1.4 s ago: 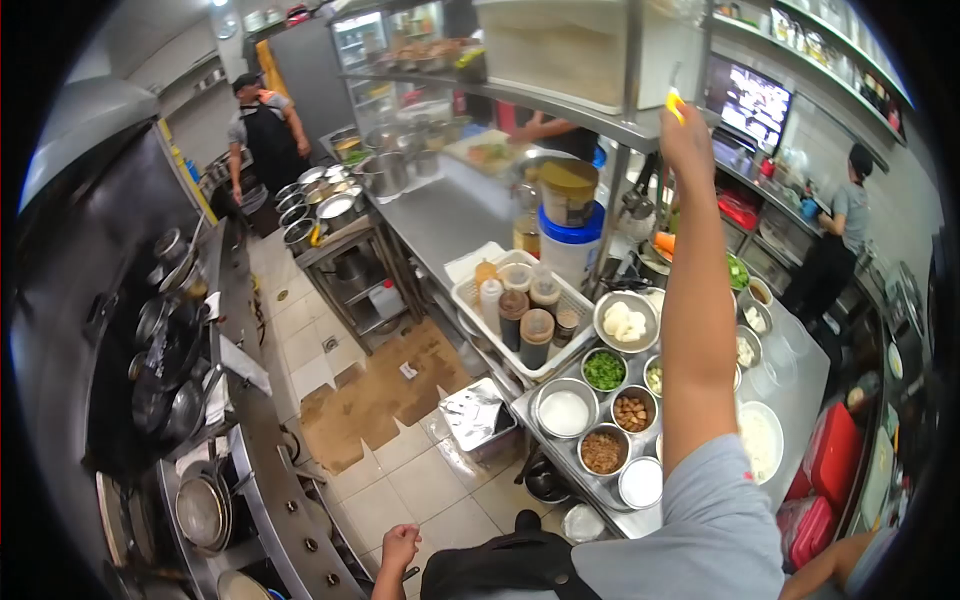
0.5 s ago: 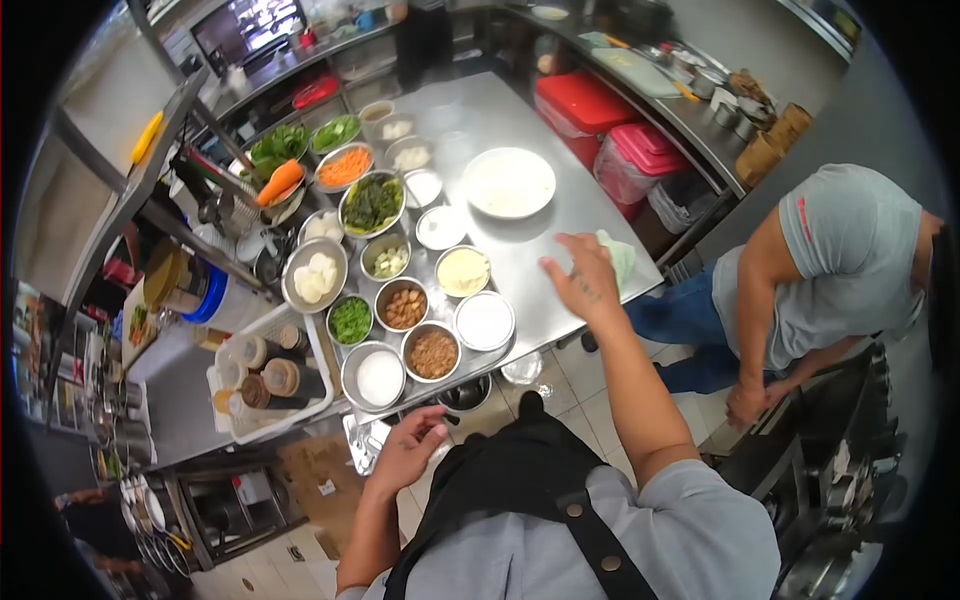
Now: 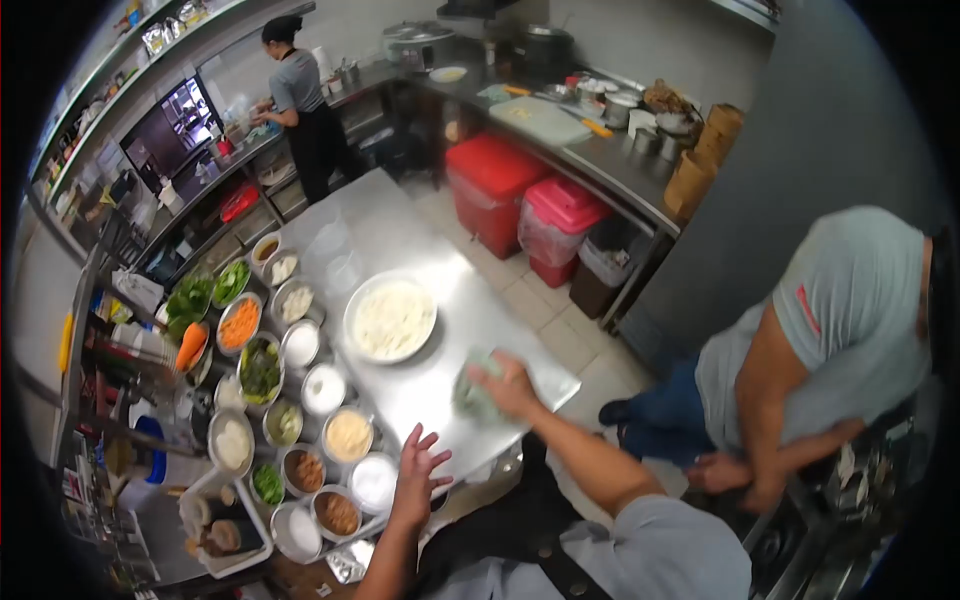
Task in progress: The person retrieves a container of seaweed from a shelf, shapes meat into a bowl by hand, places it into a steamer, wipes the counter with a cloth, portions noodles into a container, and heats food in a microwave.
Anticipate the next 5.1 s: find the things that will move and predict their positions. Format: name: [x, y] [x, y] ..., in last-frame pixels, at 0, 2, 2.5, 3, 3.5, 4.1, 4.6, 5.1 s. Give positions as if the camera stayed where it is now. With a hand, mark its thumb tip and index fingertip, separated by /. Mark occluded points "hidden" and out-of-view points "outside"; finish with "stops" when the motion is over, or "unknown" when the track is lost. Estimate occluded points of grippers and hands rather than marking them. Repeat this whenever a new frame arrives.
clear plastic seaweed container: hidden outside outside outside [617, 99] [595, 91] [596, 127] [610, 214]
round translucent plastic lid: hidden outside outside outside [638, 93] [604, 77] [589, 75] [600, 123]
left hand: [424, 449]/[423, 425] [548, 175]/[543, 169] [545, 106]/[543, 102] [596, 70]/[598, 66] [597, 89]/[611, 101] [583, 89]/[606, 105] [605, 107]/[612, 137] unknown
right hand: [470, 373]/[478, 365] outside outside outside [626, 105]/[646, 113] [589, 91]/[613, 89] [563, 94]/[595, 86] [560, 123]/[622, 151]

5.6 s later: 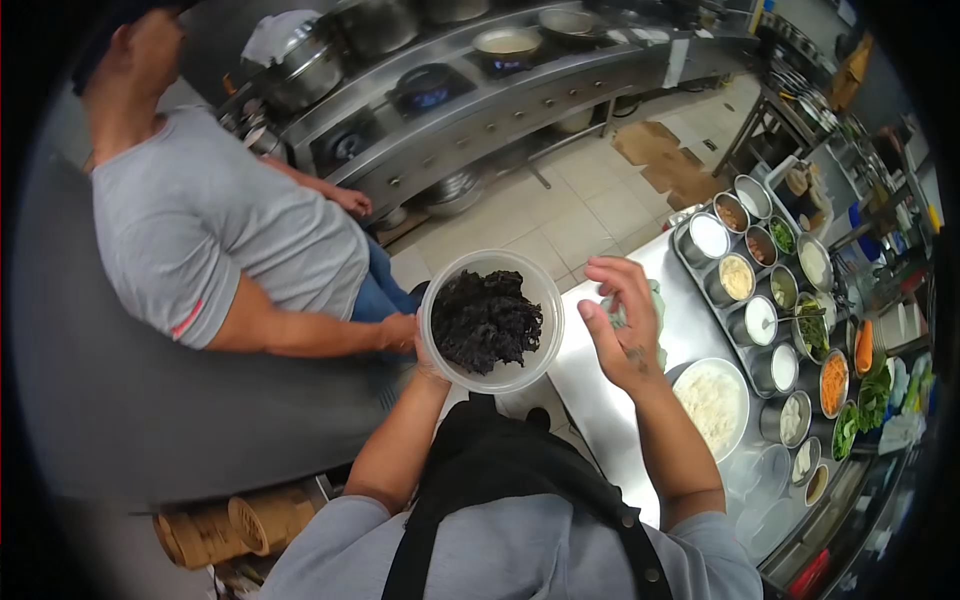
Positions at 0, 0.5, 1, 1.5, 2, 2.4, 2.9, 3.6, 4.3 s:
clear plastic seaweed container: [489, 321] [504, 189] [523, 155] [519, 126] [471, 83] [432, 58] [425, 38] [470, 116] [528, 379]
round translucent plastic lid: hidden hidden hidden hidden hidden hidden outside [465, 42] [501, 375]
pinch of dried seaweed: hidden hidden [571, 161] [575, 131] [514, 57] [483, 27] [483, 27] hidden hidden
left hand: [421, 297]/[471, 276] [454, 168]/[496, 168] [473, 134]/[517, 144] [496, 118]/[525, 125] [455, 83]/[473, 82] [411, 71]/[428, 65] [410, 72]/[417, 69] [474, 213]/[451, 207] [618, 386]/[563, 418]
right hand: [583, 305]/[590, 267] [519, 166]/[516, 146] [543, 115]/[540, 98] [564, 73]/[550, 78] outside [452, 31]/[449, 41] outside/[432, 2] [482, 98]/[420, 110] [461, 404]/[471, 455]

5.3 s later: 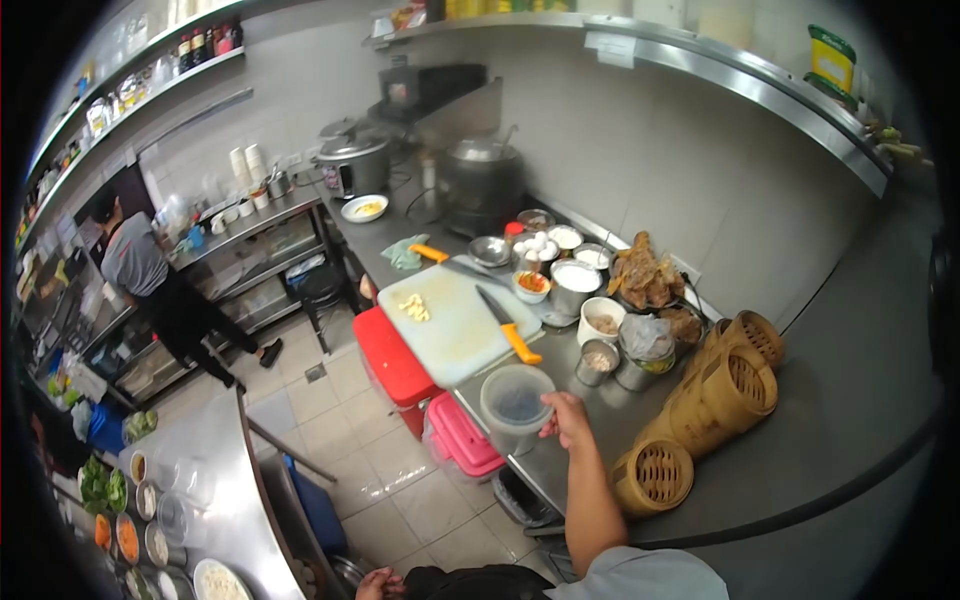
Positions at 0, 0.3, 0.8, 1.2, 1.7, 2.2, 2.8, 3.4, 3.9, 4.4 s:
clear plastic seaweed container: [518, 411] [489, 394] [421, 226] outside [741, 4] outside hidden hidden hidden hidden
round translucent plastic lid: [518, 397] [488, 383] [424, 187] outside outside outside hidden hidden hidden hidden
left hand: [381, 570]/[389, 568] [431, 477]/[412, 442] [425, 309]/[454, 263] [440, 281]/[460, 258] [366, 296]/[370, 296] [363, 300]/[368, 300] [356, 262]/[363, 262] [362, 249]/[366, 250] [389, 234]/[399, 233] [383, 240]/[393, 240]
right hand: [545, 391]/[544, 398] [526, 388]/[528, 398] [412, 330]/[489, 281] [663, 35]/[752, 9] [747, 37]/[798, 33] [437, 191]/[446, 181] [359, 296]/[369, 298] [407, 279]/[416, 279] [336, 275]/[342, 280] [318, 274]/[324, 284]

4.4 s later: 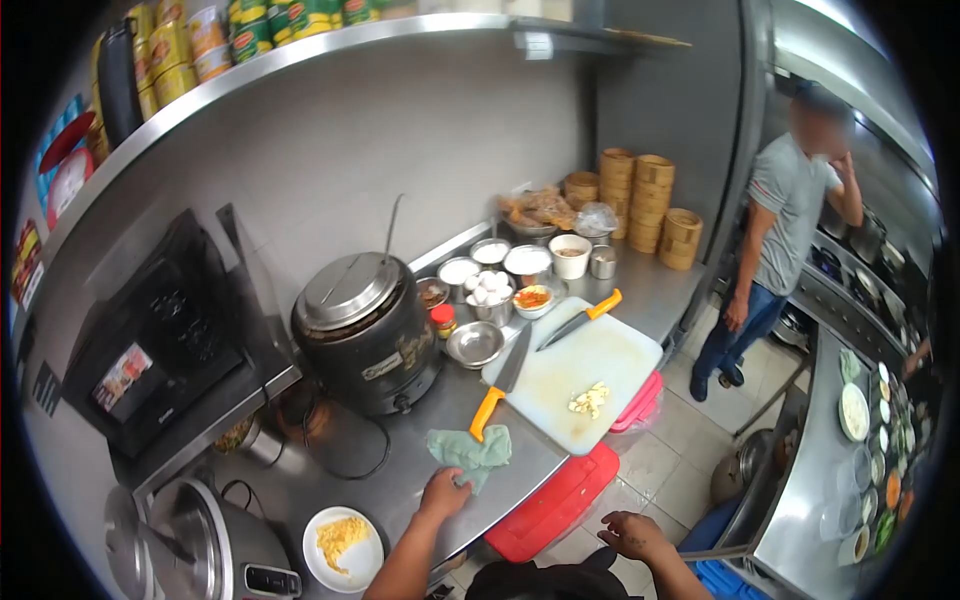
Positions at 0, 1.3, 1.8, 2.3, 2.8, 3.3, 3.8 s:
left hand: [471, 480]/[460, 470] [747, 569]/[745, 560] [833, 508]/[832, 501] [860, 482]/[857, 470] [852, 481]/[850, 468] [772, 571]/[769, 568] outside
right hand: [601, 533]/[607, 520] outside outside [837, 568]/[846, 555] [848, 554]/[851, 543] [839, 571]/[842, 552] outside

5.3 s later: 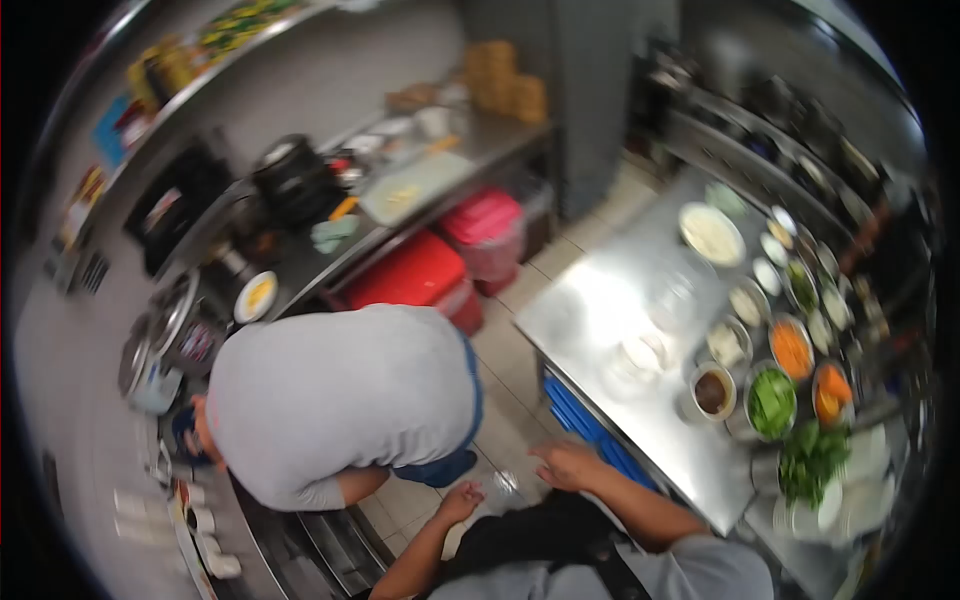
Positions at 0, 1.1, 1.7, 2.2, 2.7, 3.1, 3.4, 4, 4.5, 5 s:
left hand: [482, 492]/[480, 483] [475, 370]/[475, 359] [515, 368]/[516, 358] [512, 375]/[513, 365] [514, 378]/[514, 368] [520, 379]/[520, 368] [522, 379]/[523, 370] [526, 380]/[527, 370] [522, 381]/[525, 369] [524, 441]/[524, 441]
right hand: [537, 468]/[531, 450] [545, 342]/[547, 328] [550, 344]/[553, 333] [549, 345]/[551, 335] [550, 346]/[554, 339] [549, 347]/[553, 340] [549, 347]/[553, 340] [549, 347]/[552, 339] [543, 341]/[547, 327] [552, 343]/[559, 327]

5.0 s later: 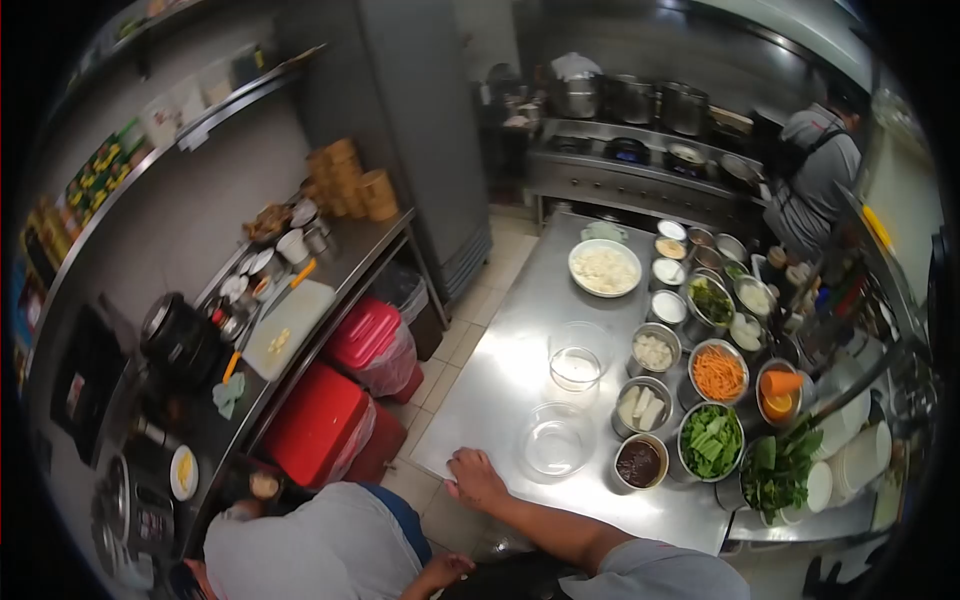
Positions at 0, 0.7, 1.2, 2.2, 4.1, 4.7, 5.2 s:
left hand: [469, 563]/[470, 562] [473, 561]/[472, 564] [484, 561]/[486, 563] [465, 536]/[469, 519] unknown

